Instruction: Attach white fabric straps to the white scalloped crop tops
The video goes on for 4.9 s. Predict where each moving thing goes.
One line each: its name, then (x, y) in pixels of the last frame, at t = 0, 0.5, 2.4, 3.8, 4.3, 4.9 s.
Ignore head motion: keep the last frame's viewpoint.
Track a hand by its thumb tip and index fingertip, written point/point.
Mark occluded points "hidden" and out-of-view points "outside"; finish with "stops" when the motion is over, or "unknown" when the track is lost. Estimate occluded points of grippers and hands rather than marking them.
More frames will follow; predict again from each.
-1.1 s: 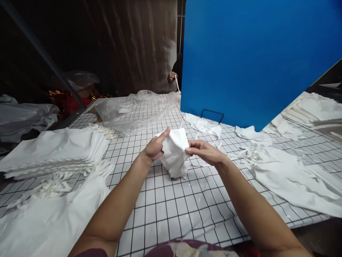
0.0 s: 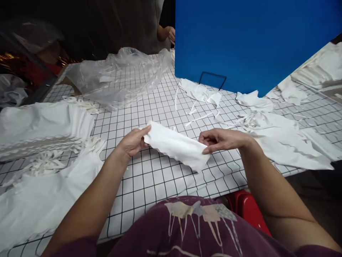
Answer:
white scalloped crop top with straps: (176, 146) (183, 153) (195, 149) (177, 154) (169, 133) (176, 137)
right hand: (205, 154)/(206, 149) (197, 156)/(201, 156) unknown

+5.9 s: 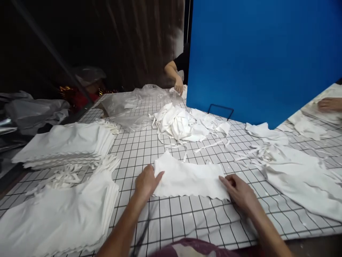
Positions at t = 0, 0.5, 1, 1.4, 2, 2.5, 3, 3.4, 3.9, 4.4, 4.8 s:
white scalloped crop top with straps: (190, 178) (189, 173) (195, 150) (184, 197) (189, 187) (191, 188) (189, 186) (184, 185) (177, 185) (170, 183) (168, 181)
left hand: (160, 173)/(155, 174) (154, 156)/(153, 160) unknown
right hand: (222, 178)/(227, 185) (222, 159)/(225, 164) (242, 143)/(243, 140) (231, 202)/(232, 195) (224, 173)/(226, 170) (223, 191)/(232, 198) (224, 191)/(232, 197) (222, 190)/(234, 202) (210, 171)/(205, 167) (201, 168)/(194, 163) (193, 159)/(196, 162)

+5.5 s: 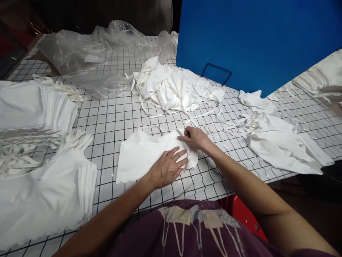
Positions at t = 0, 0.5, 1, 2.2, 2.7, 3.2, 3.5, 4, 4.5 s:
white scalloped crop top with straps: (155, 154) (157, 153) (167, 154) (155, 156) (174, 165) (167, 164) (169, 164) (172, 166) (169, 168)
left hand: (183, 168)/(188, 161) (182, 169)/(185, 166) (162, 160)/(164, 155) (119, 159)/(117, 165) (134, 171)/(131, 161) (193, 162)/(204, 153) (199, 158)/(204, 150) (195, 142)/(201, 142) (209, 148)/(204, 154)
right hand: (178, 136)/(188, 138) (205, 94)/(205, 97) (206, 124)/(213, 124) (198, 154)/(203, 161) (210, 165)/(211, 161) unknown

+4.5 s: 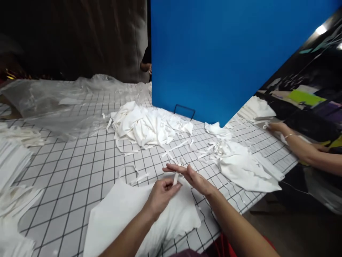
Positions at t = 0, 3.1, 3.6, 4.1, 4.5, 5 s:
white scalloped crop top with straps: (144, 218) (142, 216) (146, 215) (151, 213) (152, 211) (153, 209)
right hand: (188, 163)/(168, 164) (180, 194)/(181, 184) (186, 174)/(186, 175) (185, 178)/(185, 181) (178, 172)/(180, 177) (176, 169)/(178, 173)

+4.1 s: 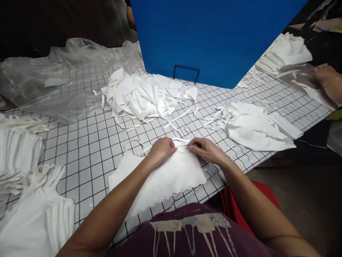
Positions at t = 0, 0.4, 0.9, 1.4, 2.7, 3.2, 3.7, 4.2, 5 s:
left hand: (174, 149)/(173, 150) (177, 133)/(175, 135) (162, 142)/(162, 141) (177, 152)/(182, 154) (173, 144)/(172, 146) (173, 138)/(171, 141) (168, 147)/(168, 152) (173, 160)/(169, 160) (174, 158)/(171, 160)
right hand: (188, 146)/(190, 149) (181, 142)/(183, 146) (179, 139)/(182, 143) (179, 141)/(187, 153) (173, 139)/(178, 143) (170, 145)/(176, 149) (171, 145)/(167, 142) (174, 151)/(174, 152) (177, 154)/(175, 157)

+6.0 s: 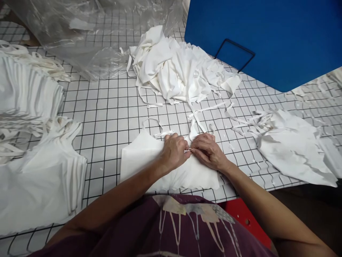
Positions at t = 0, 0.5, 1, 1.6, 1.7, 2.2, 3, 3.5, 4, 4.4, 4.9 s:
white scalloped crop top with straps: (170, 164) (170, 164) (169, 165) (170, 165) (169, 164) (169, 164) (169, 164) (170, 162) (171, 163) (168, 165) (157, 173)
left hand: (190, 151)/(187, 152) (191, 150)/(187, 152) (190, 151)/(187, 152) (189, 151)/(187, 152) (189, 151)/(187, 152) (190, 151)/(187, 152) (191, 151)/(187, 151) (192, 152)/(188, 142) (196, 158)/(197, 143) (145, 133)/(139, 130) (140, 131)/(140, 133)
right hand: (193, 149)/(191, 151) (193, 149)/(192, 151) (193, 150)/(193, 152) (193, 149)/(193, 151) (193, 150)/(192, 152) (194, 150)/(192, 151) (201, 136)/(202, 141) (195, 104)/(199, 105) (196, 109)/(199, 111) (165, 117)/(171, 119) (141, 161)/(146, 158)

